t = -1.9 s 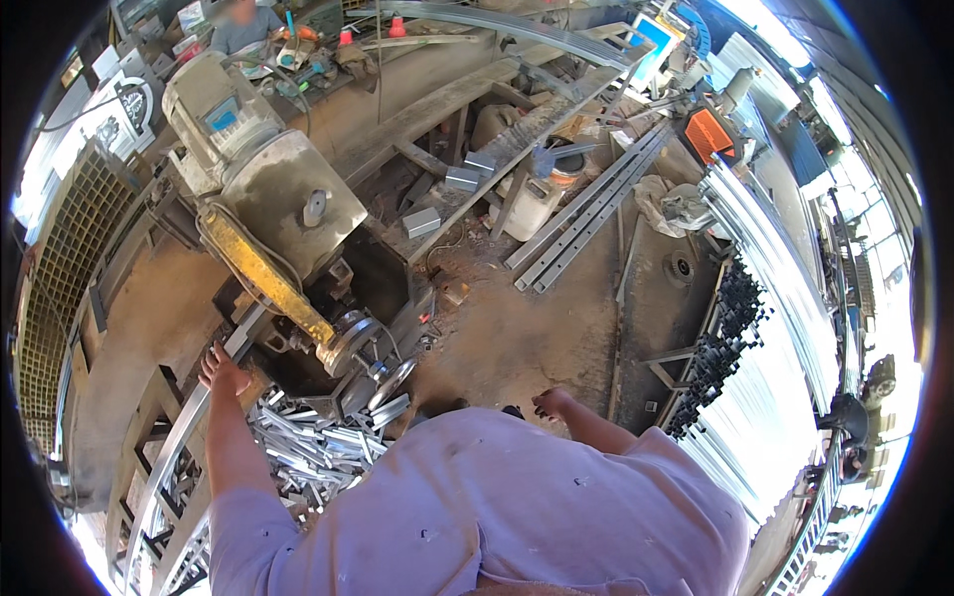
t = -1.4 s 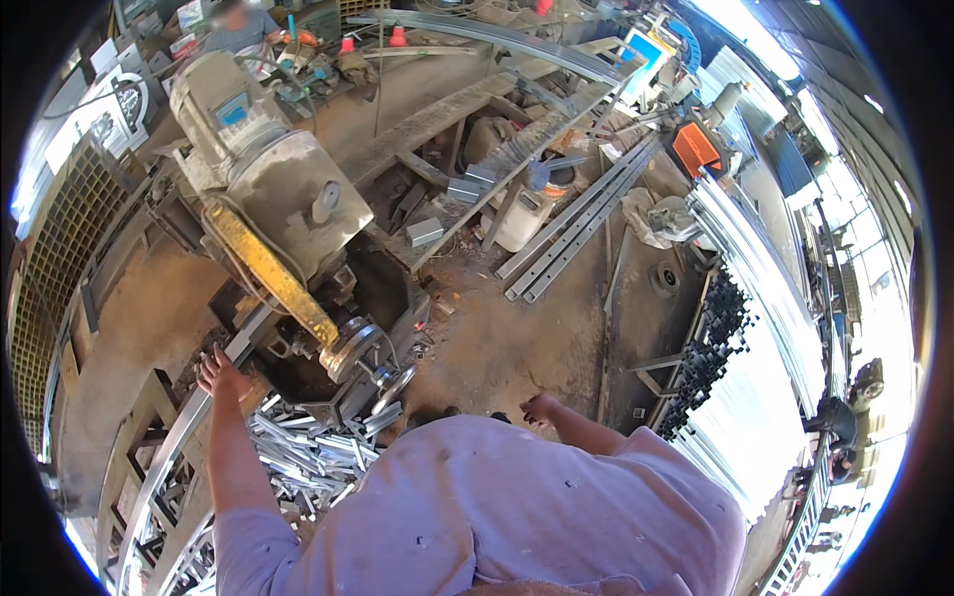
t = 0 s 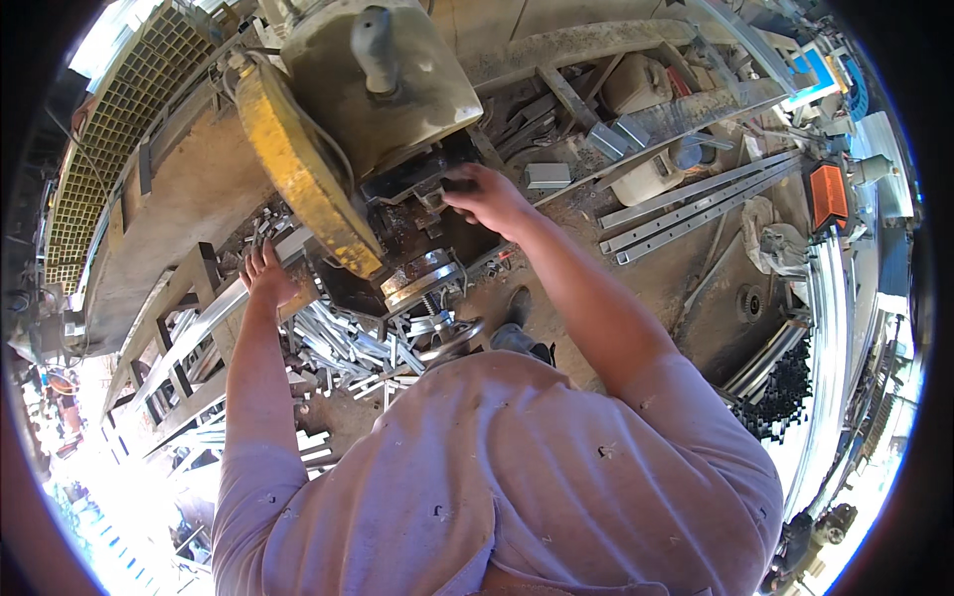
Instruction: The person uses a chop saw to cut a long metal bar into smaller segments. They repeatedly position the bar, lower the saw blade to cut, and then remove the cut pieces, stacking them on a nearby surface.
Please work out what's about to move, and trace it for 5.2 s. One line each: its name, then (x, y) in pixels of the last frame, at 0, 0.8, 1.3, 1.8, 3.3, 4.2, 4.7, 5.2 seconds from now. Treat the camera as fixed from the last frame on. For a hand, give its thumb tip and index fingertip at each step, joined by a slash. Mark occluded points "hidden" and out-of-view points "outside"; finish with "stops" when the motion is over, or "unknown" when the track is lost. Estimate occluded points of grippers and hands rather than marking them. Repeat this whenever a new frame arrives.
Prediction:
long square metal bar: (206, 323) (206, 323) (206, 323) (206, 323) (206, 323) (206, 323) (202, 323) (218, 308)
short pale metal tube piece: (547, 176) (547, 176) (547, 176) (547, 176) (547, 176) (556, 176) (590, 216) (456, 166)
short square metal tube piece: (455, 185) (398, 188) (461, 175) (464, 332) (590, 143) (598, 151) stops
left hand: (297, 289)/(262, 237) (294, 298)/(266, 253) (294, 292)/(263, 244) (291, 291)/(261, 239) (294, 288)/(259, 241) (268, 289)/(245, 252) (249, 282)/(236, 275) (285, 255)/(268, 249)
right hand: (445, 201)/(447, 180) (400, 191)/(402, 180) (451, 190)/(456, 186) (485, 339)/(479, 327) (610, 170)/(602, 155) (572, 177)/(572, 180) (608, 223)/(607, 226) (479, 168)/(476, 168)

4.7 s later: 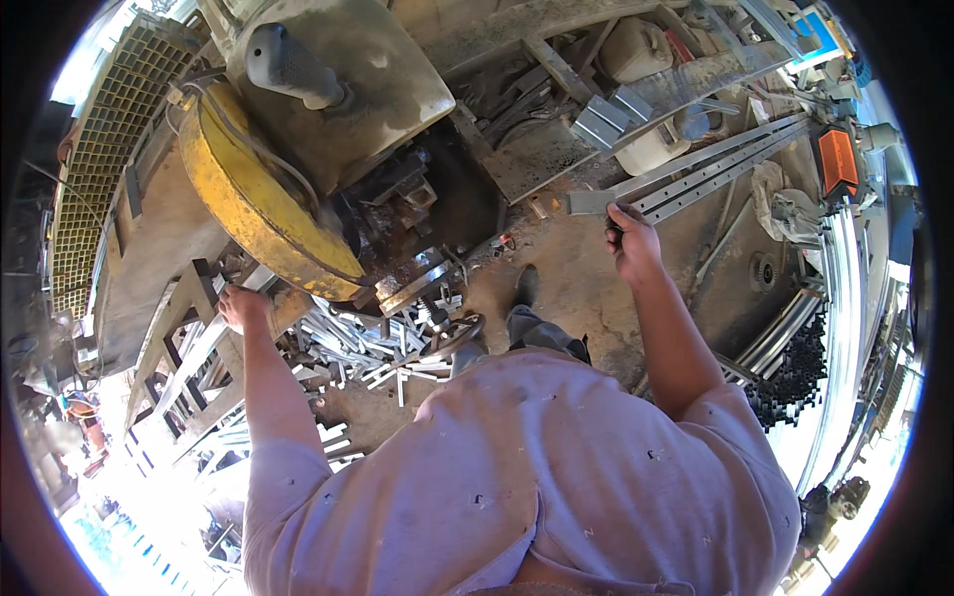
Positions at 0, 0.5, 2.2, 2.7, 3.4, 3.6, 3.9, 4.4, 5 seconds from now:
long square metal bar: (203, 346) (215, 331) (211, 338) (208, 340) (212, 325) (211, 330) stops
short pale metal tube piece: (590, 203) (438, 162) hidden hidden hidden hidden hidden hidden hidden
left hand: (246, 294)/(233, 289) (278, 263)/(260, 259) (266, 279)/(250, 266) (267, 276)/(250, 265) (278, 260)/(254, 258) unknown
right hand: (611, 206)/(610, 208) (465, 158)/(462, 158) (382, 199)/(377, 185) (380, 199)/(375, 183) (390, 200)/(389, 197) (383, 204)/(381, 194) (386, 206)/(378, 193) (380, 213)/(374, 192) (396, 193)/(393, 174)

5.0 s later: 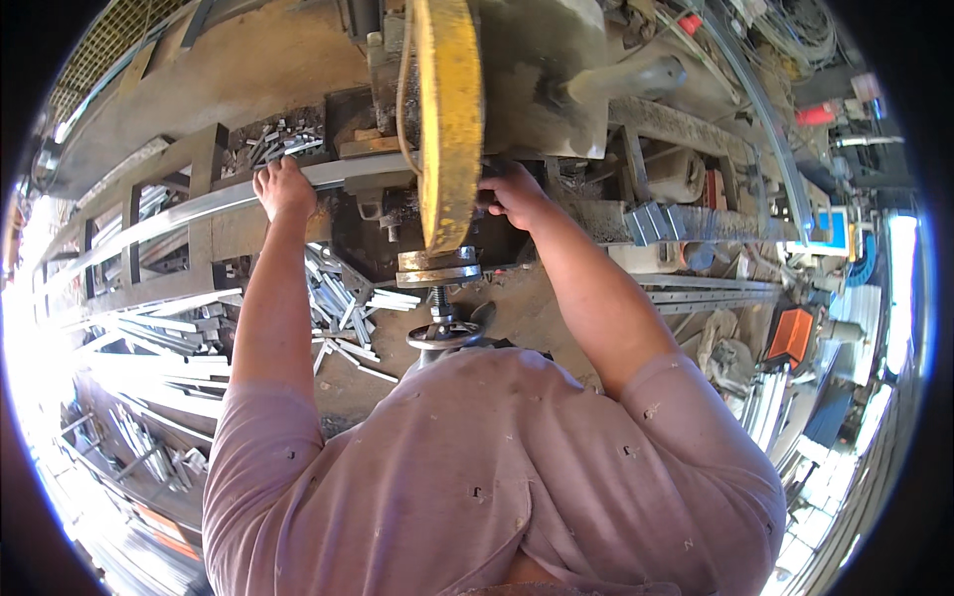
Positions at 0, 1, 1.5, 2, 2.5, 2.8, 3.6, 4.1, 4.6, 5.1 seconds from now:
left hand: (293, 177)/(288, 165) (303, 170)/(299, 161) (295, 174)/(291, 163) (293, 171)/(289, 161) (292, 176)/(287, 160) (294, 192)/(293, 156) (283, 186)/(287, 138) (294, 181)/(296, 136) stops
right hand: (470, 183)/(471, 166) (515, 141)/(508, 132) (601, 229)/(600, 233) (581, 363)/(579, 364) (578, 369)/(576, 369) (568, 386)/(567, 385) (506, 466)/(506, 462) (522, 449)/(520, 445) (538, 432)/(534, 431) (532, 432)/(530, 428)

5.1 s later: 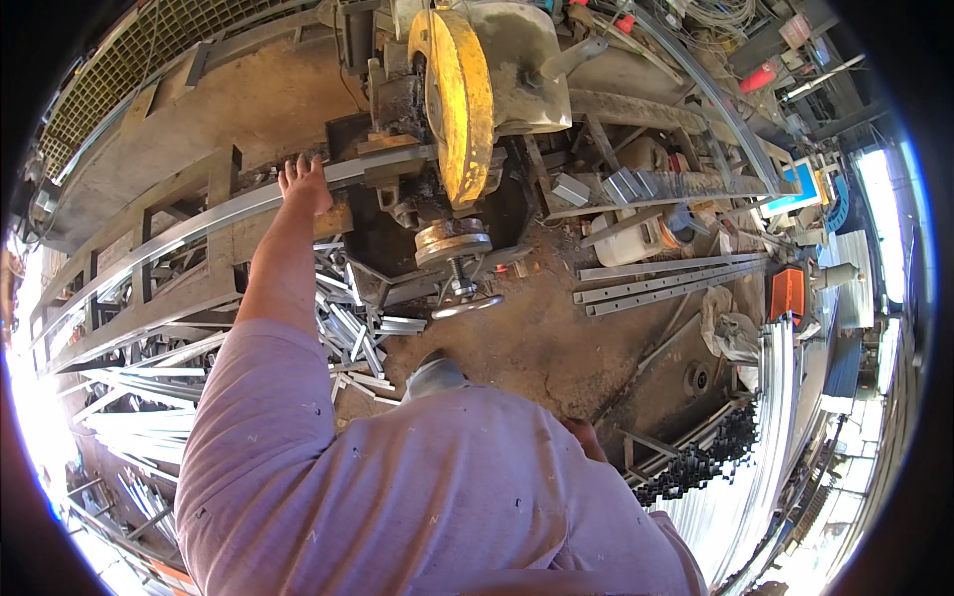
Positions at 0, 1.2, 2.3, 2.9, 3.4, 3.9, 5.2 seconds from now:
right hand: (563, 417)/(560, 414) (559, 423)/(554, 423) (557, 419)/(554, 422) (556, 419)/(552, 424) (555, 421)/(552, 425) (552, 418)/(546, 424) (543, 422)/(540, 426)

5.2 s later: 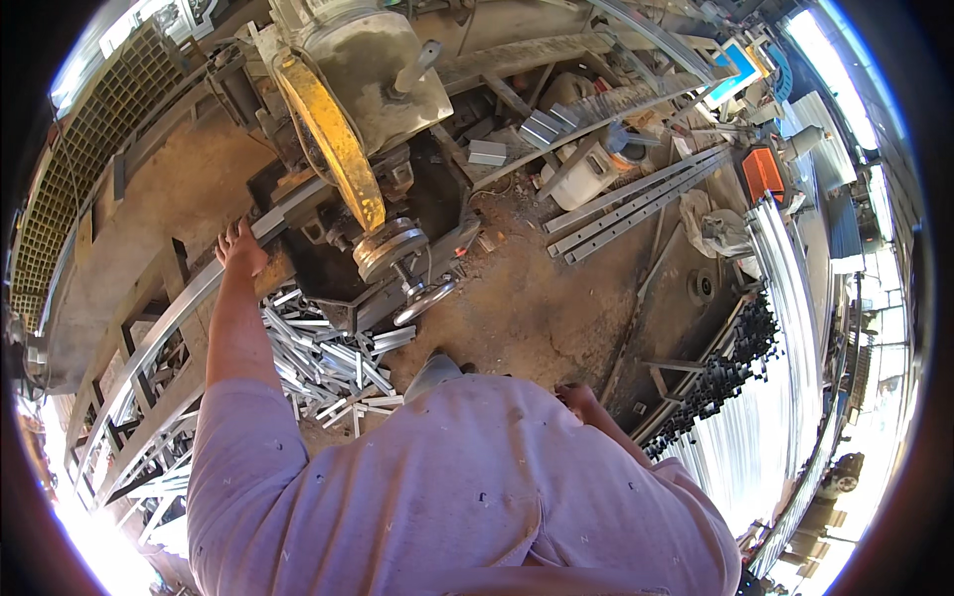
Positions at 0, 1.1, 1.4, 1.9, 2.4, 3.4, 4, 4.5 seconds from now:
right hand: (553, 384)/(553, 388) (556, 386)/(556, 394) (556, 384)/(555, 392) (556, 384)/(554, 391) (550, 390)/(549, 396) (559, 344)/(557, 351) (548, 324)/(546, 330) (565, 141)/(588, 136)

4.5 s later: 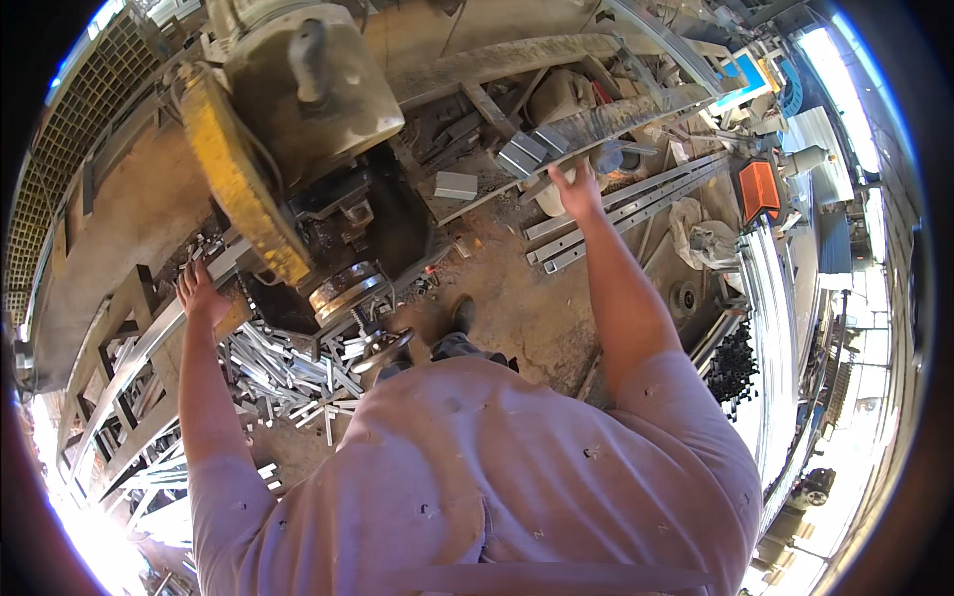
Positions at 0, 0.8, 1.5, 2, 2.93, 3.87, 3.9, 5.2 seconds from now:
short pale metal tube piece: (455, 185) (455, 185) (455, 185) (455, 185) (455, 185) (455, 185) (455, 185) (486, 185)
short square metal tube piece: (514, 159) (519, 153) (556, 141) stops
short square metal tube piece: (529, 148) (531, 143) (570, 135) stops
short square metal tube piece: (550, 140) (569, 135) (582, 131) stops
short square metal tube piece: hidden hidden hidden hidden (311, 205) (549, 143) stops
right hand: (548, 167)/(577, 158) (516, 168)/(553, 128) (553, 157)/(593, 129) (552, 149)/(595, 117) (319, 209)/(320, 199) (553, 162)/(550, 153) (552, 161)/(549, 153) (509, 180)/(469, 194)

